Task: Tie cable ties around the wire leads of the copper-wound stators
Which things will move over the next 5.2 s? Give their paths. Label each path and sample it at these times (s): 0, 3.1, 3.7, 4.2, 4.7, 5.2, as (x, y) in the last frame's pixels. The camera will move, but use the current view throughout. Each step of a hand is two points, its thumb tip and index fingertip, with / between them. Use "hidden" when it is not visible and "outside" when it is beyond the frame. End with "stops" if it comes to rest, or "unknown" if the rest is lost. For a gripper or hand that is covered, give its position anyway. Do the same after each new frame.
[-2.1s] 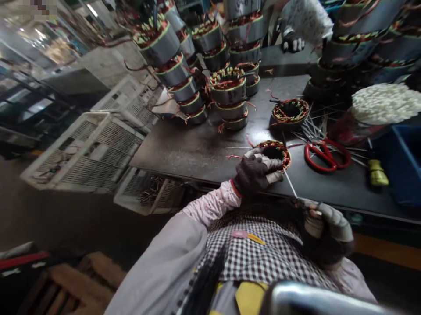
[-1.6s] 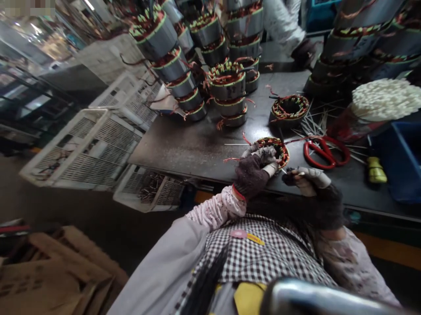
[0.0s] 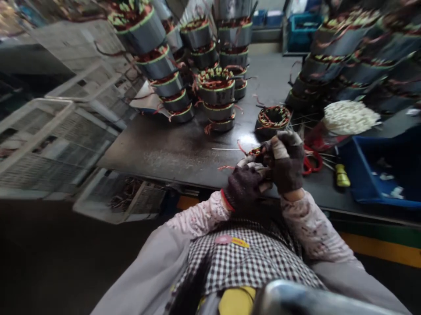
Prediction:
white cable tie: hidden hidden (277, 176) (280, 171) (285, 141) (283, 134)
left hand: (272, 183)/(272, 171) (273, 173)/(276, 170) (273, 175)/(276, 171) (274, 177)/(276, 168) (269, 174)/(268, 170) (267, 175)/(273, 157)

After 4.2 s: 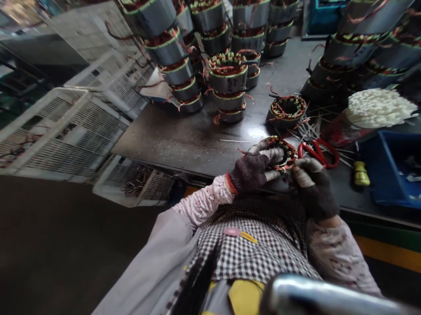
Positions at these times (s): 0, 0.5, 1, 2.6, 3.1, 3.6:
white cable tie: (292, 165) (301, 133) (299, 127) stops
left hand: (284, 172)/(286, 163) (279, 169)/(278, 165) (276, 170)/(285, 151) (272, 162)/(278, 157) (272, 157)/(276, 150) (272, 160)/(279, 146)
right hand: (294, 173)/(297, 175) (335, 127)/(324, 132) (370, 132)/(378, 130) unknown

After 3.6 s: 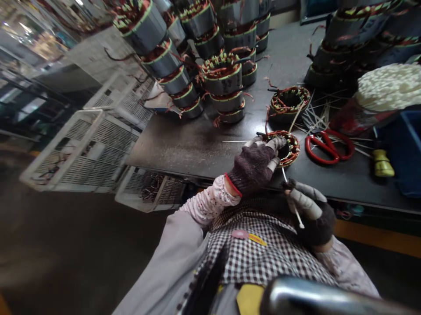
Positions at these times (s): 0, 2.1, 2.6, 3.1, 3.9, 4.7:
red-handled scissors: (325, 146) (325, 146) (325, 146) (317, 142) (330, 174) (334, 166)
white cable tie: hidden (293, 159) (320, 138) (312, 149) stops
left hand: (275, 156)/(282, 141) (284, 162)/(285, 159) (284, 170)/(286, 169) (288, 167)/(284, 165) (284, 171)/(279, 147) (283, 171)/(278, 149)

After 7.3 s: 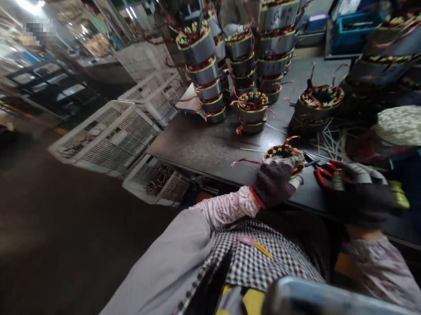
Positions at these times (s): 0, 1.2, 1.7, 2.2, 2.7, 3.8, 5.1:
red-handled scissors: (326, 172) (337, 176) stops
white cable tie: hidden hidden hidden (302, 198) (300, 182) hidden (309, 168)
left hand: (294, 179)/(292, 163) (284, 180)/(282, 161) (288, 175)/(292, 166) (289, 174)/(289, 164) (293, 177)/(293, 175) (295, 183)/(297, 170) (275, 177)/(285, 178)

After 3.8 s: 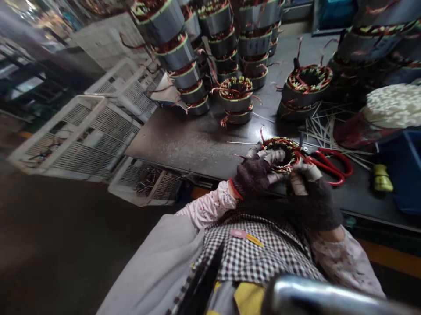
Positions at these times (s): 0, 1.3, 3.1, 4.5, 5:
white cable tie: hidden (300, 160) hidden hidden (300, 189)
left hand: (287, 176)/(288, 162) (266, 171)/(276, 171) (283, 166)/(281, 153) (283, 167)/(281, 153) (284, 166)/(284, 155)

